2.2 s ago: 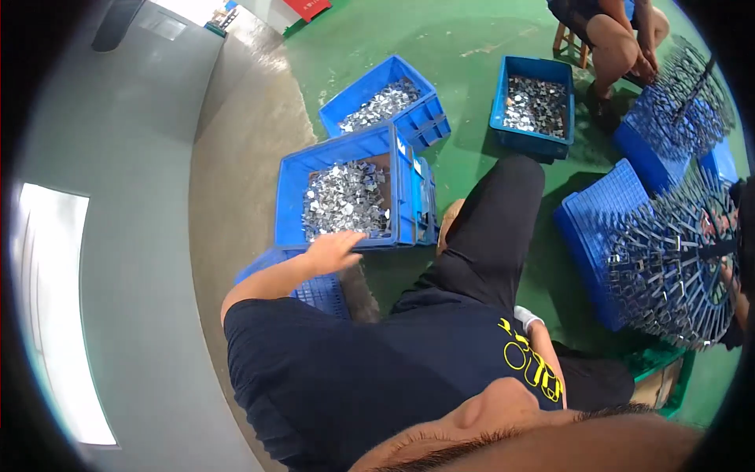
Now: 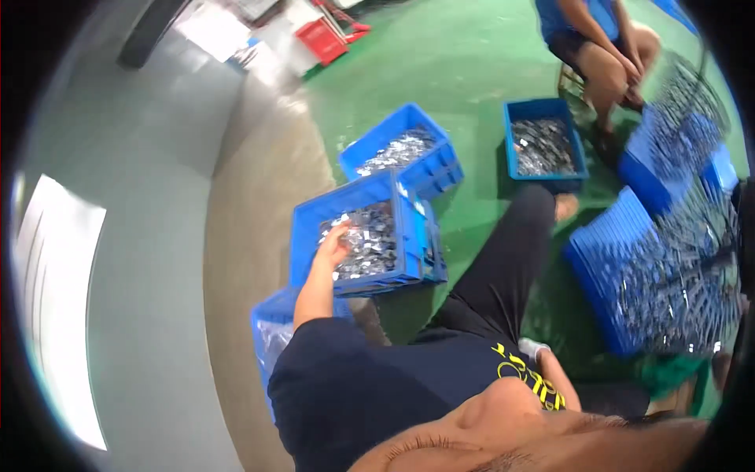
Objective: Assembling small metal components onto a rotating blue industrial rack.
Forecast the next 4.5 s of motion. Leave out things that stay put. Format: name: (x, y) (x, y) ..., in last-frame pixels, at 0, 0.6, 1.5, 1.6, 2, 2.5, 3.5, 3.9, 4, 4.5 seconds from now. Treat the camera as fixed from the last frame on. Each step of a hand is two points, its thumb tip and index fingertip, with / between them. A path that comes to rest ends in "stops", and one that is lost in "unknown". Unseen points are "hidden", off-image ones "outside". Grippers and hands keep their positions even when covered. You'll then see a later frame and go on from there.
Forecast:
handful of small metal components: (349, 238) (337, 230) (644, 107) (644, 97) (672, 128) (678, 133) (601, 226) (585, 240) (577, 241) (587, 257)
small silver metal clip: hidden hidden hidden hidden hidden hidden (595, 236) (587, 251) (587, 259) (587, 273)
left hand: (339, 234)/(342, 226) (335, 224)/(332, 219) (639, 92)/(646, 93) (642, 83)/(650, 86) (673, 118)/(677, 123) (683, 125)/(686, 131) (611, 223)/(612, 229) (597, 244)/(592, 251) (592, 253)/(586, 258) (596, 268)/(591, 273)
right hand: (514, 357)/(512, 361) (520, 370)/(521, 372) (524, 337)/(522, 340) (532, 320)/(529, 322) (568, 253)/(565, 256) (550, 287)/(544, 286) (590, 244)/(592, 242) (583, 255)/(586, 253) (582, 261)/(583, 261) (584, 275)/(580, 273)

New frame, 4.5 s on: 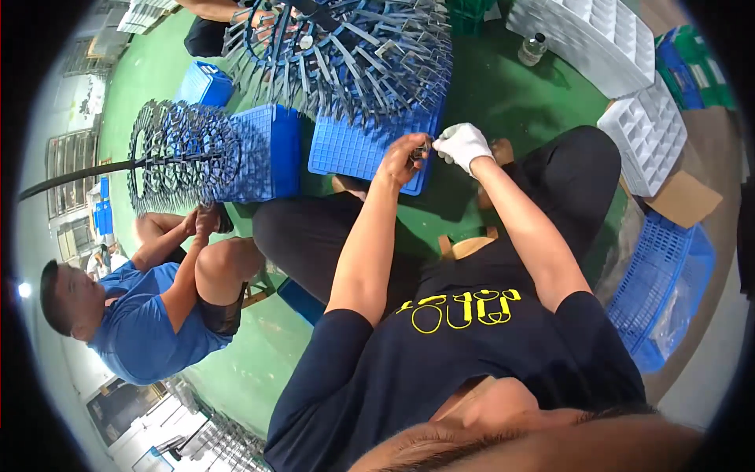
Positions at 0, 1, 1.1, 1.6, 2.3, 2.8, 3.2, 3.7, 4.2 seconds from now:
handful of small metal components: (418, 153) (402, 136) (403, 137) (408, 138) (408, 138) (408, 138) (409, 138) (402, 150) (397, 156)
small silver metal clip: (433, 142) (421, 129) (422, 129) (426, 130) (421, 127) (420, 125) (419, 124) hidden hidden
left hand: (420, 136)/(427, 137) (402, 118)/(405, 119) (404, 118)/(406, 120) (410, 122)/(407, 123) (407, 122)/(405, 122) (408, 122)/(407, 119) (409, 120)/(407, 118) (394, 132)/(406, 132) (387, 138)/(400, 138)
right hand: (439, 143)/(438, 148) (423, 133)/(430, 139) (423, 133)/(430, 139) (425, 132)/(431, 136) (423, 131)/(430, 134) (423, 127)/(431, 134) (423, 126)/(431, 131) (425, 135)/(430, 137) (405, 162)/(409, 158)

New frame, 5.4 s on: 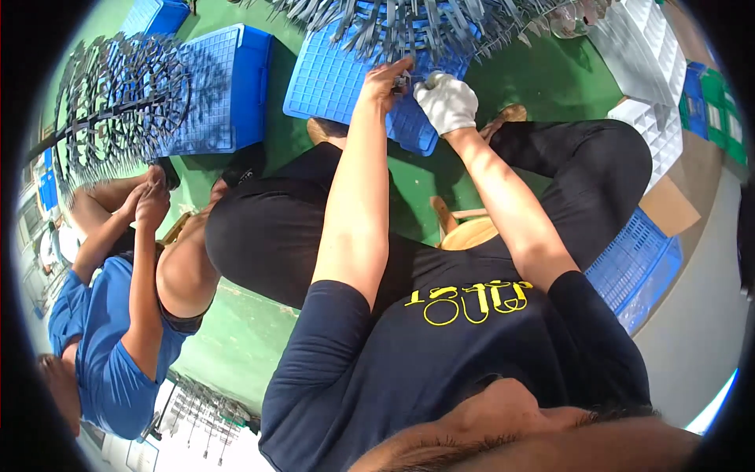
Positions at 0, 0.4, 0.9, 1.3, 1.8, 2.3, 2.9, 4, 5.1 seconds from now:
handful of small metal components: (400, 85) (402, 86) (404, 87) (393, 96) (394, 115) (397, 112) hidden (363, 79) (366, 79)
small silver metal clip: hidden hidden hidden hidden (401, 102) (416, 95) (403, 97) (378, 75) (384, 73)
left hand: (407, 58)/(409, 63) (412, 61)/(411, 66) (414, 63)/(408, 69) (394, 70)/(401, 74) (400, 87)/(410, 92) (407, 91)/(409, 95) (396, 91)/(392, 95) (384, 58)/(377, 61) (383, 56)/(378, 63)
right hand: (423, 85)/(432, 92) (424, 87)/(433, 95) (423, 82)/(434, 89) (424, 84)/(434, 90) (414, 99)/(419, 99) (416, 102)/(423, 105) (403, 101)/(415, 108) (382, 82)/(392, 92) (386, 79)/(399, 89)

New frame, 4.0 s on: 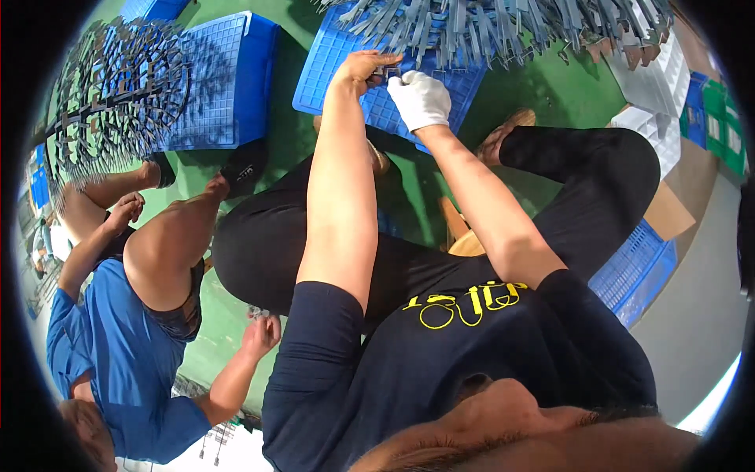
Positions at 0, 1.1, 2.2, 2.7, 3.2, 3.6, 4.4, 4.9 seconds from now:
handful of small metal components: (376, 76) (379, 76) (411, 119) (437, 112) (457, 85) (458, 82) stops
small silver metal clip: hidden hidden hidden (466, 89) (486, 76) (486, 71) (488, 69) (493, 67)
left hand: (399, 55)/(390, 58) (398, 53)/(392, 60) (421, 78)/(428, 102) (462, 89)/(455, 94) (465, 52)/(462, 57) stops
right hand: (397, 81)/(406, 91) (401, 77)/(413, 88) (422, 109)/(421, 102) (470, 92)/(471, 93) (489, 81)/(493, 82) (488, 75)/(491, 76) stops

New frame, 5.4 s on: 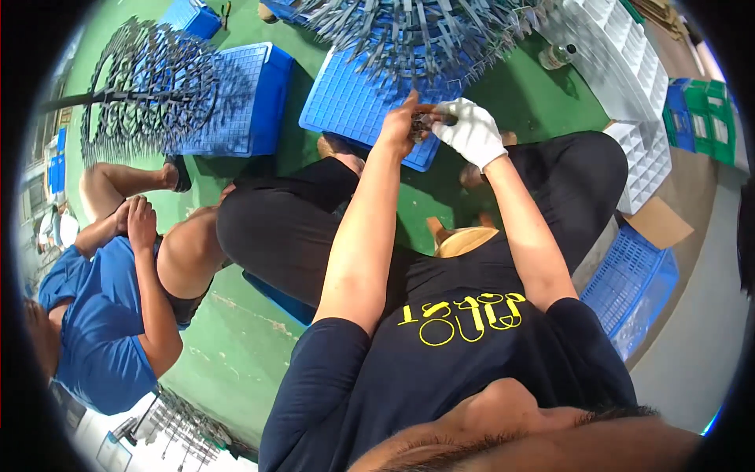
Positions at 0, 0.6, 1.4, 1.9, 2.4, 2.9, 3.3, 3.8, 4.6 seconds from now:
handful of small metal components: (420, 124) (418, 128) (418, 109) (421, 108) (420, 107) (397, 119) (398, 122) (395, 130) (403, 105)
small silver metal clip: hidden (427, 119) (441, 100) (444, 98) (444, 94) hidden hidden hidden hidden
small silver metal clip: hidden hidden hidden hidden hidden (408, 115) (411, 115) (414, 111) (420, 103)
left hand: (414, 89)/(434, 106) (416, 97)/(429, 111) (426, 81)/(426, 91) (433, 81)/(423, 89) (426, 82)/(424, 88) (396, 98)/(404, 89) (402, 98)/(407, 98) (403, 103)/(410, 110) (412, 81)/(410, 87)
right hand: (440, 121)/(440, 113) (434, 127)/(437, 118) (446, 105)/(453, 112) (445, 101)/(452, 108) (443, 99)/(451, 106) (418, 123)/(419, 120) (416, 116)/(413, 121) (421, 118)/(417, 128) (424, 110)/(431, 115)

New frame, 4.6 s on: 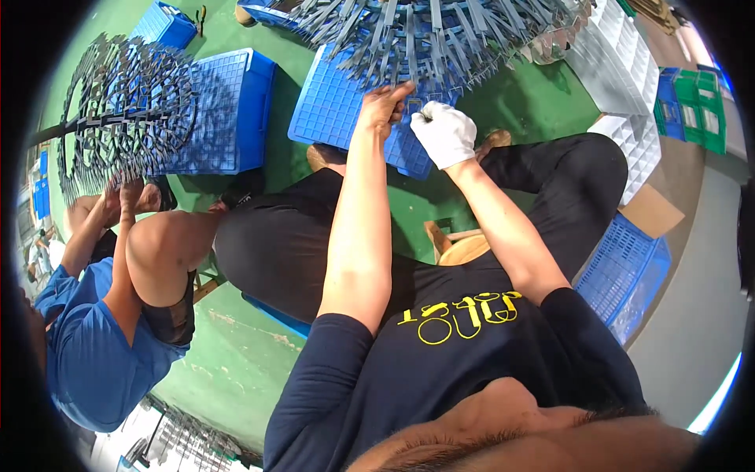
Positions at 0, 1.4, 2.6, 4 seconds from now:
handful of small metal components: (398, 111) (400, 107) (400, 106) (381, 126)
left hand: (407, 85)/(405, 91) (412, 83)/(398, 91) (411, 83)/(395, 91) (381, 102)/(389, 105)
right hand: (421, 117)/(428, 121) (422, 113)/(432, 118) (421, 109)/(430, 116) (401, 126)/(409, 125)

